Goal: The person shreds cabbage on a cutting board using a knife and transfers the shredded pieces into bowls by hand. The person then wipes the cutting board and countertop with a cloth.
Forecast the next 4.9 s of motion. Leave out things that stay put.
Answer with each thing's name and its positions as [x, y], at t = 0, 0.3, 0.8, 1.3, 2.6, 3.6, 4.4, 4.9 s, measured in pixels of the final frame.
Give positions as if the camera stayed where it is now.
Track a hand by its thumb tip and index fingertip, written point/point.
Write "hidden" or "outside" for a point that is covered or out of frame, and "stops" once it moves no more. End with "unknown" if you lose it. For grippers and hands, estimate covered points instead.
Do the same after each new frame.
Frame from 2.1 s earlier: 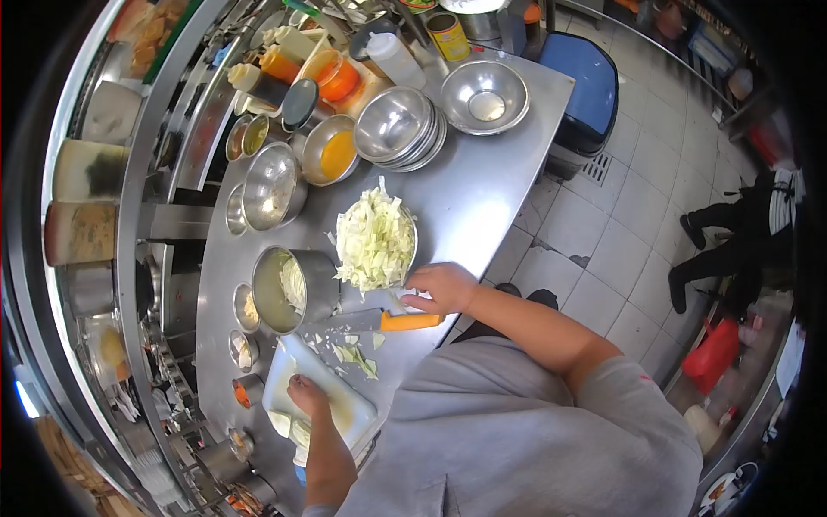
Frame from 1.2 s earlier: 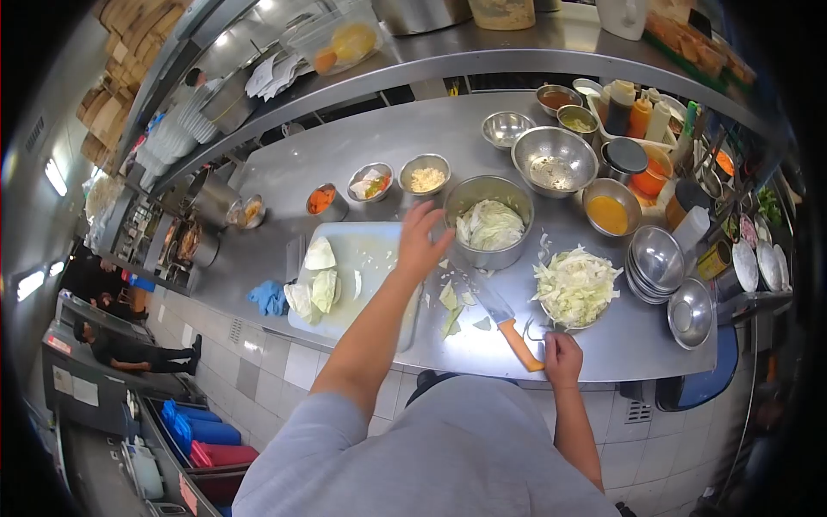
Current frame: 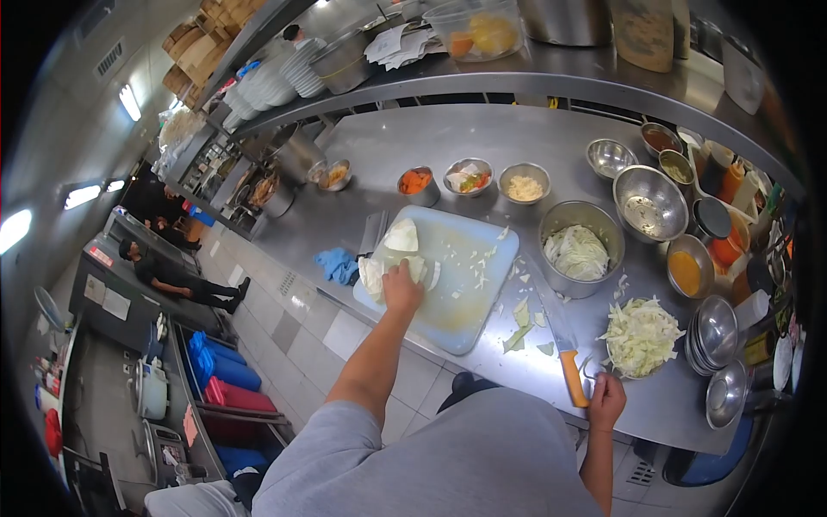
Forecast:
knife with orange handle: [565, 344] [565, 344] [565, 344] [565, 344] [473, 292] [464, 303] [461, 299] [457, 288]
pale green cabbage wedge: [411, 269] [436, 276] [421, 275] [421, 275] [446, 278] stops
left hand: [418, 281]/[405, 258] [444, 287]/[426, 264] [453, 286]/[461, 268] [481, 242]/[483, 242] [436, 267]/[438, 259] [434, 263]/[434, 257] [430, 267]/[429, 261] [429, 269]/[428, 264]
right hand: [602, 375]/[600, 374] [601, 376]/[599, 375] [587, 377]/[591, 363] [586, 379]/[594, 367] [478, 341]/[477, 308] [471, 348]/[467, 313] [470, 346]/[464, 311] [461, 335]/[457, 298]

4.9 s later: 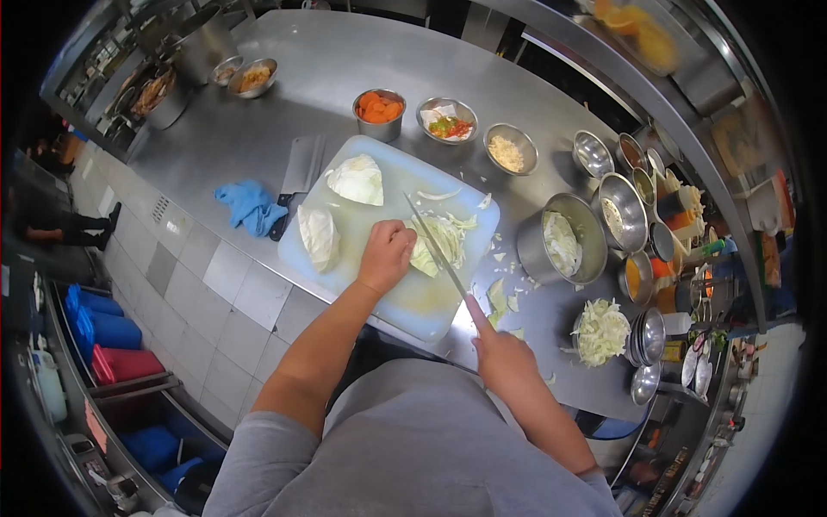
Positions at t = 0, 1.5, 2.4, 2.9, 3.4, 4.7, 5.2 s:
knife with orange handle: [452, 274] [427, 266] [430, 269] [448, 281] [426, 270] [540, 340] [552, 346]
pale green cabbage wedge: [424, 249] [419, 249] [421, 245] [425, 244] [425, 243] [482, 233] [563, 242]
left hand: [411, 241]/[412, 234] [400, 247]/[403, 237] [403, 252]/[408, 240] [404, 248]/[406, 239] [403, 247]/[407, 239] [487, 255]/[493, 220] [570, 246]/[559, 214]
right hand: [475, 343]/[470, 296] [452, 330]/[446, 289] [464, 334]/[455, 294] [497, 347]/[483, 301] [456, 328]/[449, 287] [536, 393]/[548, 367] [547, 389]/[555, 362]

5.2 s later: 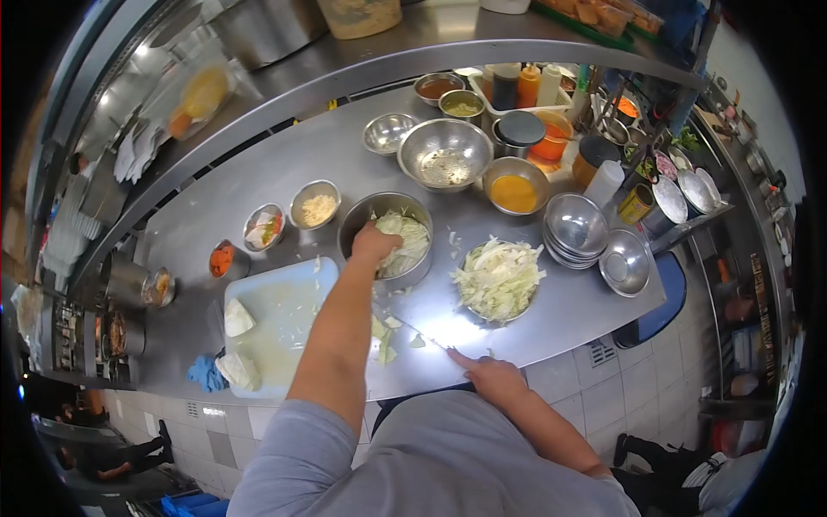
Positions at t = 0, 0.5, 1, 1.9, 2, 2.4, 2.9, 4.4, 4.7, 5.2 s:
knife with orange handle: [429, 339] [431, 338] [427, 337] [346, 357] [332, 362] [325, 359] [316, 338] [292, 347] [299, 336] [288, 352]
deep steel pot: [386, 239] [406, 268] stops
white cabbage wedge: [238, 371] [238, 371] [238, 371] [253, 370] [264, 363] [266, 358] [286, 329] stops
left hand: [398, 236]/[376, 218] [408, 266]/[412, 231] [392, 253]/[390, 247] [234, 358]/[227, 363] [242, 358]/[234, 361] [259, 350]/[256, 346] [278, 324]/[275, 317] [275, 324]/[270, 319] stops
right hand: [469, 374]/[453, 347] [467, 368]/[448, 342] [464, 370]/[446, 344] [399, 396]/[379, 373] [383, 395]/[361, 372] [362, 391]/[344, 365] [353, 382]/[336, 351] [331, 388]/[309, 355] [340, 377]/[317, 348] [329, 397]/[306, 364]

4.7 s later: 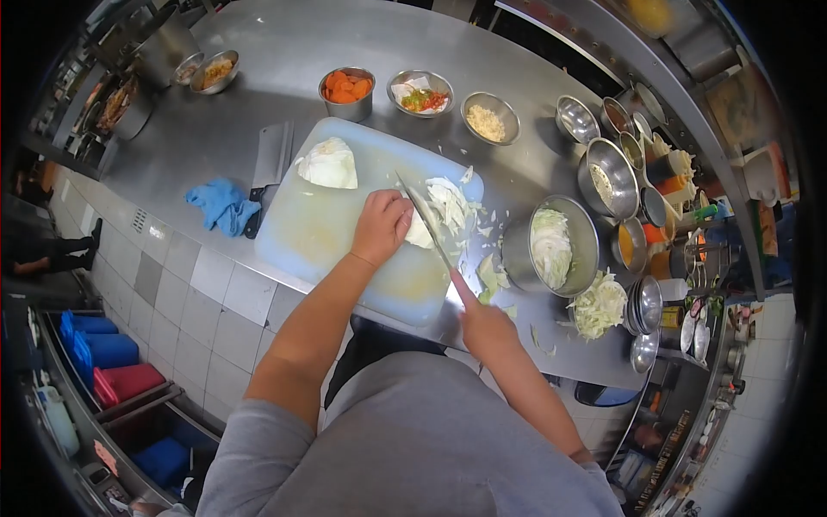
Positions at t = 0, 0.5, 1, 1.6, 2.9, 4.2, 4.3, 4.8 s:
knife with orange handle: [437, 246] [447, 267] [428, 213] [440, 258] [469, 267] [437, 232] [441, 232] [472, 262]
white cabbage wedge: [417, 227] [413, 226] [400, 221] [416, 239] [434, 225] [432, 226] [433, 225] [439, 223]
left hand: [408, 210]/[408, 203] [401, 216]/[403, 208] [400, 219]/[403, 208] [420, 253]/[416, 220] [416, 239]/[425, 218] [417, 236]/[424, 216] [417, 234]/[423, 216] [421, 230]/[429, 214]
right hand: [463, 317]/[457, 274] [482, 346]/[474, 296] [449, 288]/[444, 236] [469, 338]/[461, 284] [505, 349]/[497, 298] [461, 297]/[456, 253] [466, 299]/[462, 254] [509, 340]/[501, 291]

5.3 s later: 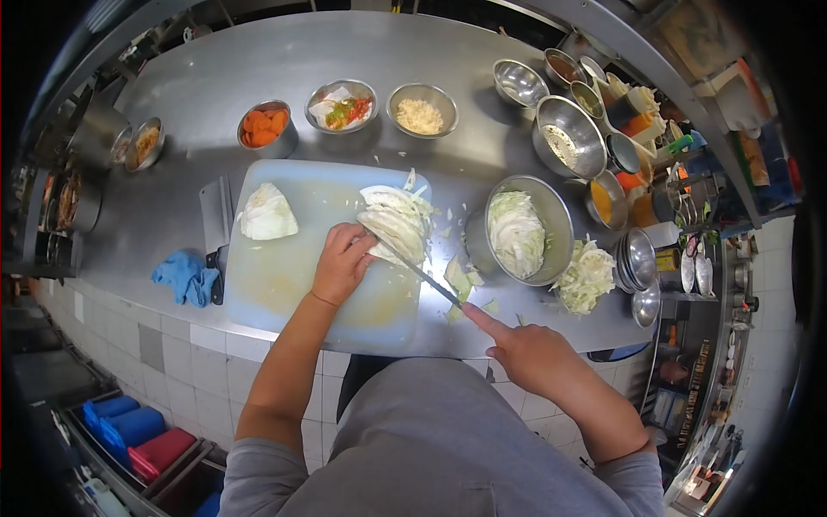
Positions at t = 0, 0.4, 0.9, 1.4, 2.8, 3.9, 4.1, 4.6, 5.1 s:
knife with orange handle: [432, 282] [391, 255] [429, 280] [408, 270] [474, 302] stops
white cabbage wedge: [388, 244] [385, 243] [383, 239] [385, 238] [390, 243] [515, 212] stops
handful of cabbage scraps: hidden hidden hidden hidden [498, 306] [498, 306] [498, 306] [421, 277] [418, 212]
left hand: [371, 254]/[373, 238] [371, 252]/[371, 237] [365, 250]/[365, 240] [365, 249]/[365, 239] [404, 272]/[409, 232] [541, 250]/[541, 207] [528, 204]/[520, 185] [408, 292]/[398, 250] [409, 207]/[406, 196]
right hand: [492, 351]/[468, 306] [436, 315]/[421, 276] [492, 344]/[464, 302] [466, 333]/[437, 291] [542, 270]/[572, 259] [509, 290]/[543, 261] stops

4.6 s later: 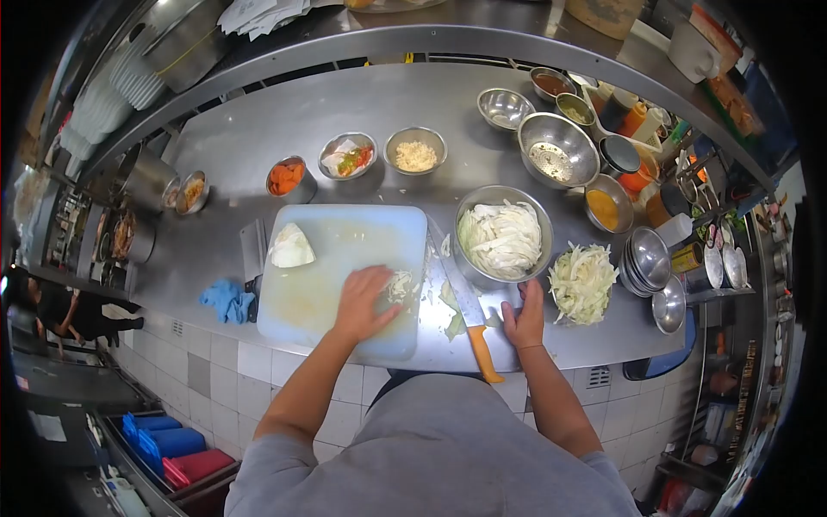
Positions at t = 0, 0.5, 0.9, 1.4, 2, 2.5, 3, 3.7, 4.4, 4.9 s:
knife with orange handle: [472, 317] [472, 317] [472, 317] [472, 317] [471, 308] [395, 298] [377, 314] [364, 305] [359, 307] [351, 305]
white cabbage wedge: [292, 247] [292, 247] [292, 247] [292, 247] [338, 287] [339, 288] [339, 289] [340, 293] stops
handful of cabbage scraps: [399, 287] [395, 234] [487, 201] hidden hidden hidden hidden hidden hidden hidden
left hand: [402, 306]/[391, 270] [404, 235]/[402, 226] [498, 193]/[487, 180] [373, 218]/[355, 194] [331, 289]/[322, 271] [323, 287]/[321, 275] [318, 286]/[321, 276] [316, 284]/[317, 279] [311, 285]/[310, 282] [313, 295]/[309, 289]
right hand: [503, 301]/[530, 273] [503, 301]/[530, 274] [504, 300]/[531, 273] [506, 300]/[530, 273] [473, 355]/[481, 324] [438, 351]/[427, 319] [419, 366]/[395, 333] [405, 359]/[383, 326] [401, 359]/[377, 326] [391, 361]/[369, 325]

